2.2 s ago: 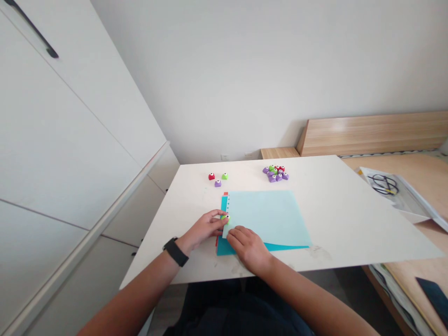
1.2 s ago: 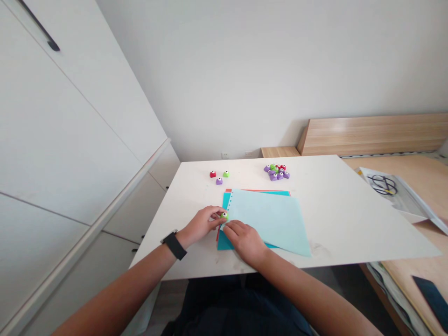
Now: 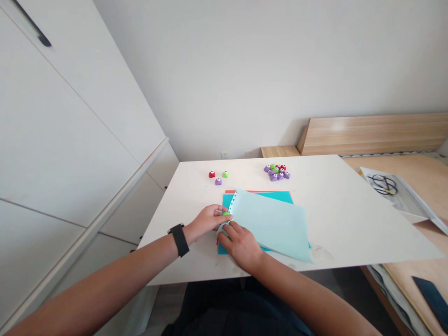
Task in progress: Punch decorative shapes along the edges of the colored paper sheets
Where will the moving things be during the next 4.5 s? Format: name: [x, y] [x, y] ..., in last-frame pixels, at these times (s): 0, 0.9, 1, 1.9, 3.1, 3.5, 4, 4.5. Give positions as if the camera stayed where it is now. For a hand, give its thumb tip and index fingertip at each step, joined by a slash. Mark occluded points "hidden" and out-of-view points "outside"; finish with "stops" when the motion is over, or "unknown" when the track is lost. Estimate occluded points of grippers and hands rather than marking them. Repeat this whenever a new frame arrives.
green craft punch: [226, 214] [227, 214] [227, 213] [226, 210] [225, 208] [225, 207] [227, 205] [228, 204]
pale blue paper sheet: [267, 223] [262, 215] [262, 215] [261, 210] [262, 206] [262, 202] [263, 204] [265, 205]
left hand: [234, 217]/[229, 212] [232, 217]/[231, 211] [231, 216]/[230, 212] [230, 214]/[229, 209] [229, 211]/[228, 207] [228, 207]/[224, 201] [233, 209]/[232, 205] [233, 207]/[232, 205]
right hand: [223, 242]/[221, 239] [243, 188]/[243, 188] [243, 188]/[243, 188] [242, 184]/[242, 185] [233, 203]/[232, 191] [232, 223]/[230, 199] [228, 219]/[232, 198] [227, 218]/[232, 197]

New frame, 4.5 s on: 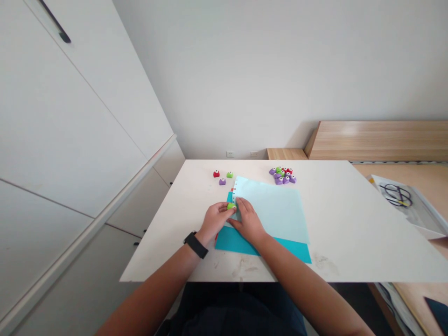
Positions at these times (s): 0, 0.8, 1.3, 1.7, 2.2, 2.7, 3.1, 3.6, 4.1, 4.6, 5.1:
green craft punch: [232, 205] [227, 204] [212, 188] [207, 184] [201, 183] [201, 179] [202, 176] [207, 176] stops
purple craft punch: [279, 181] [279, 181] [279, 181] [279, 181] [279, 181] [279, 181] [279, 181] [279, 181] [253, 190] [218, 201] [231, 239]
pale blue paper sheet: [269, 209] [268, 210] [267, 210] [268, 210] [272, 214] [284, 214] [274, 223] [272, 224] [274, 224] stops
stack of teal and red paper sheets: [263, 225] [263, 225] [263, 225] [263, 225] [261, 226] [281, 227] stops
left hand: [236, 209]/[235, 206] [232, 206]/[230, 203] [215, 188]/[214, 188] [212, 184]/[211, 185] [200, 180]/[204, 186] unknown
right hand: [230, 219]/[236, 198] [231, 218]/[238, 196] [230, 236]/[235, 207] [233, 222]/[232, 215] [249, 243]/[240, 236] [269, 248]/[258, 237] [251, 252]/[243, 245] [245, 256]/[242, 243] [245, 257]/[243, 245] [249, 252]/[241, 243] [255, 247]/[243, 235]

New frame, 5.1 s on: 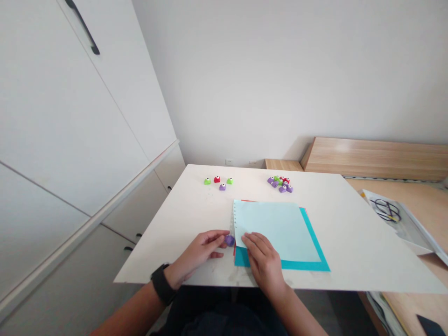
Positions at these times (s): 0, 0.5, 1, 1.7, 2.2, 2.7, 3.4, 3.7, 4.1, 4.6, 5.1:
purple craft punch: [230, 241] [238, 244] [236, 245] [223, 230] [229, 232] [231, 230] [231, 230] [232, 229] [233, 229] [235, 228] [239, 229]
left hand: [226, 237]/[230, 233] [242, 253]/[239, 235] [241, 253]/[243, 244] [222, 239]/[229, 227] [229, 237]/[231, 231] [232, 236]/[234, 230] [232, 236]/[234, 228] [233, 236]/[235, 228] [233, 236]/[235, 228] [237, 234]/[238, 228] [239, 225]/[238, 228]
right hand: [253, 251]/[241, 237] [252, 244]/[244, 235] [259, 241]/[252, 231] [251, 249]/[241, 238] stops

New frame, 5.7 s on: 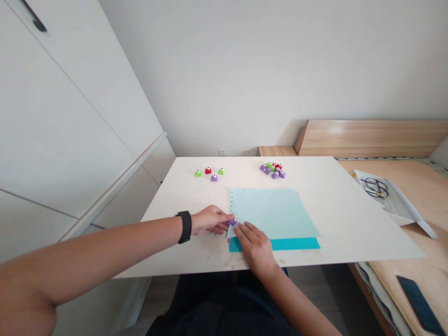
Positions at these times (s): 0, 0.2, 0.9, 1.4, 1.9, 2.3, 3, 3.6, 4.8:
purple craft punch: [233, 221] [231, 221] [233, 224] [232, 224] [228, 217] [202, 195] [202, 199] [201, 201] hidden
left hand: [236, 216]/[232, 223] [236, 217]/[231, 224] [242, 222]/[234, 226] [242, 223]/[235, 225] [237, 211]/[231, 216] [206, 189]/[207, 195] [195, 201]/[195, 198] [205, 205]/[205, 199] [215, 193]/[218, 194]
right hand: [245, 239]/[235, 229] [245, 239]/[235, 229] [241, 240]/[233, 231] [241, 241]/[233, 231] [245, 239]/[235, 229] [249, 236]/[239, 224] [243, 236]/[237, 230] [248, 230]/[241, 224] [251, 227]/[248, 222]

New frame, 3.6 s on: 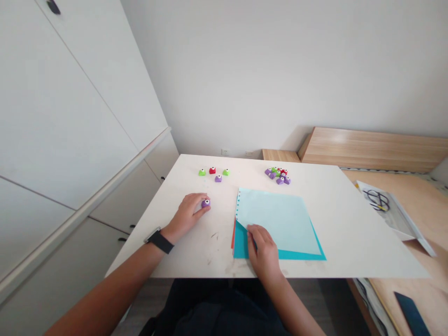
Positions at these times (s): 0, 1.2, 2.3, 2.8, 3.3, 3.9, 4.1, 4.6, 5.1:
purple craft punch: [206, 203] hidden [207, 203] [209, 192] [211, 182] stops
purple craft punch: [272, 175] [272, 175] [272, 175] [272, 175] [257, 183] [234, 195] [216, 219] [223, 221] [226, 223]
left hand: [209, 206]/[209, 200] [219, 195]/[221, 195] [210, 204]/[211, 194] [227, 177]/[224, 173] [275, 175]/[278, 176] [238, 191]/[239, 194] [221, 212]/[220, 213] [225, 229]/[230, 216] [230, 223]/[226, 228]

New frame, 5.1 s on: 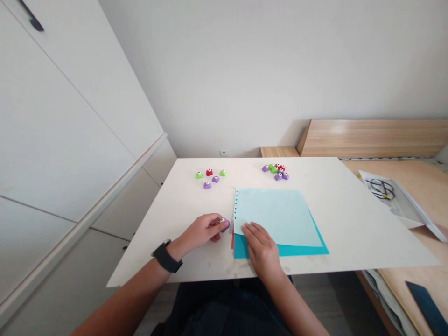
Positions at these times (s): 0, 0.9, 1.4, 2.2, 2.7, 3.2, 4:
purple craft punch: [224, 224] [228, 221] [235, 224] [231, 231] [233, 228] stops
left hand: [228, 224]/[225, 229] [233, 225]/[230, 224] [234, 225]/[233, 223] [230, 237]/[234, 227] [230, 233]/[236, 227] stops
right hand: [253, 240]/[242, 227] [250, 242]/[239, 232] [249, 242]/[239, 231] [248, 246]/[240, 237] [249, 246]/[240, 236] [244, 246]/[238, 234] [244, 246]/[238, 237]

